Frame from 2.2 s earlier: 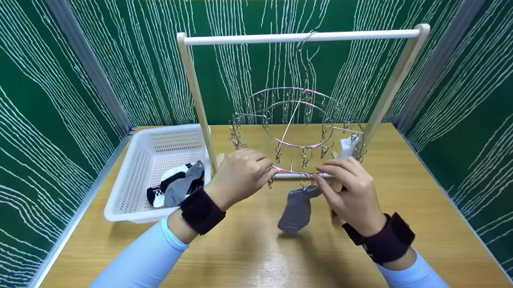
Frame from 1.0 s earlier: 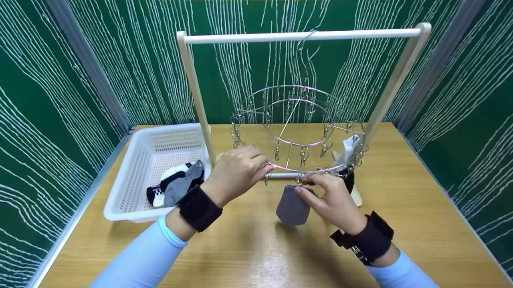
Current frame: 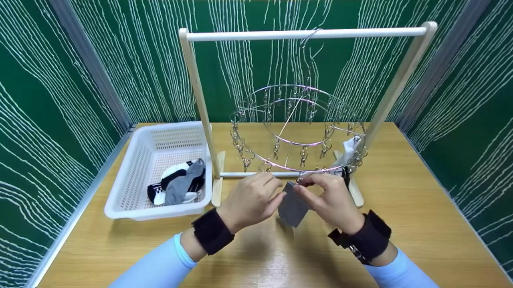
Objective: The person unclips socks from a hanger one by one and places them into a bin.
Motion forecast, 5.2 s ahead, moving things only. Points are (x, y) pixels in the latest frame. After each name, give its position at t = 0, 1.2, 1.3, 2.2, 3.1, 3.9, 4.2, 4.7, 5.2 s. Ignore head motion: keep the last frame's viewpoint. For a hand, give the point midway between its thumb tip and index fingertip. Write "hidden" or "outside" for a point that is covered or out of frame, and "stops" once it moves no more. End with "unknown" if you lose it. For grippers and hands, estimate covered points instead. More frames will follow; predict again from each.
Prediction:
gray sock: (293, 206) (285, 206) (283, 206) (236, 191) (173, 159) (186, 172) (195, 171) (184, 174) (184, 174)
left hand: (293, 189) (297, 201) (295, 202) (249, 185) (186, 144) (194, 168) (196, 179) (208, 160) (229, 144)
right hand: (306, 184) (308, 183) (308, 183) (310, 184) (311, 183) (312, 183) (312, 183) (315, 182) (317, 183)

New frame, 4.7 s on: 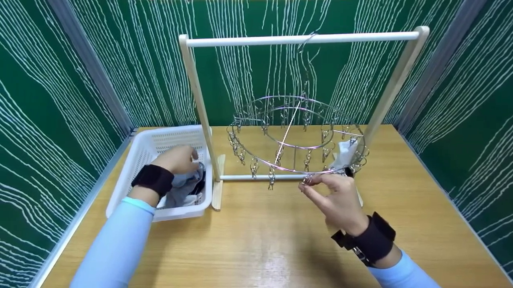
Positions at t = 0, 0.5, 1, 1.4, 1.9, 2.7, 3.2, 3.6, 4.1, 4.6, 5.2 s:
left hand: (208, 163) (228, 148) (272, 153) (286, 169) (277, 168) (263, 157) (255, 148) (251, 141) (287, 162) (282, 164) (275, 159)
right hand: (313, 184) (315, 185) (314, 184) (311, 184) (308, 185) (343, 162) (340, 169) (333, 174) (321, 176) (318, 173) (317, 185)

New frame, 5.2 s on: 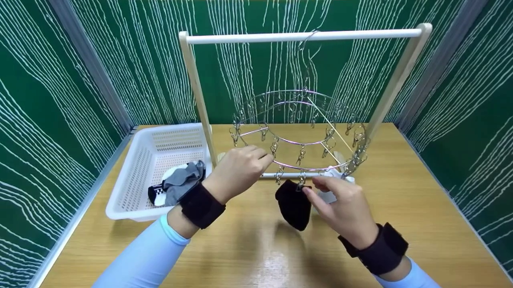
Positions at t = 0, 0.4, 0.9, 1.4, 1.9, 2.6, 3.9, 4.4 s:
black sock: (294, 205) (294, 205) (294, 205) (294, 205) (294, 205) (294, 205) (250, 202) (223, 181)
left hand: (275, 158) (277, 158) (276, 155) (273, 170) (285, 193) (302, 193) (261, 195) (230, 175)
right hand: (318, 184) (310, 182) (306, 184) (306, 183) (307, 184) (308, 183) (312, 180) (313, 179)

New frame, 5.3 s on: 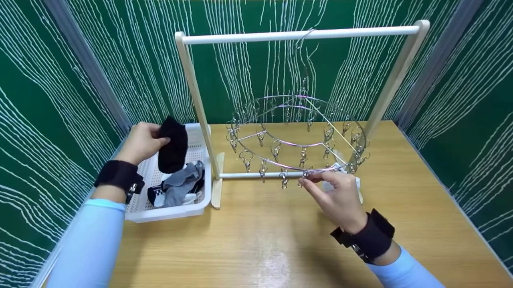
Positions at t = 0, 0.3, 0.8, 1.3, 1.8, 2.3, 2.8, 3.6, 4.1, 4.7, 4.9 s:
black sock: (172, 146) (171, 149) (185, 171) (191, 181) (174, 181) stops
left hand: (180, 138) (180, 143) (189, 176) (194, 188) (201, 163) (210, 136) (259, 147) (282, 160) (274, 156) (264, 152) (261, 150)
right hand: (313, 178) (312, 179) (311, 180) (311, 180) (311, 180) (311, 179) (313, 178) (308, 181) (308, 184) (329, 171) (335, 164)

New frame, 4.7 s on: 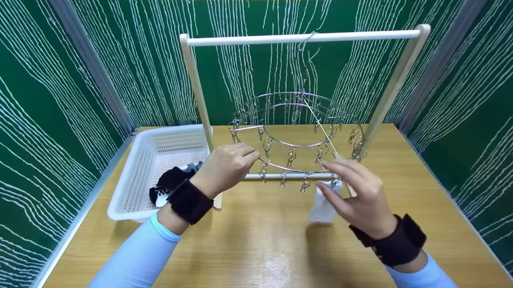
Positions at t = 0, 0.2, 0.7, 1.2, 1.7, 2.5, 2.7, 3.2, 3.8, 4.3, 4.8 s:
left hand: (265, 153) (262, 152) (254, 145) (255, 146) (278, 158) (272, 157) (272, 157) (272, 157) (274, 158) (272, 185) (286, 198)
right hand: (329, 172) (336, 166) (343, 166) (337, 171) (330, 172) (312, 186) (310, 183) (306, 181) stops

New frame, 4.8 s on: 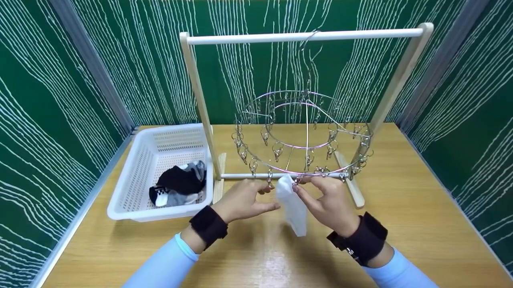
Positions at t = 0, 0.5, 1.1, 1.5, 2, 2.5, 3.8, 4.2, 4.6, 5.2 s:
white sock: (293, 205) (291, 204) (286, 201) (272, 201) (237, 187) (205, 171) (190, 170) (194, 178) (194, 179) (192, 175)
left hand: (286, 197) (301, 202) (297, 196) (280, 196) (247, 183) (211, 157) (192, 161) (197, 176) (198, 179) unknown

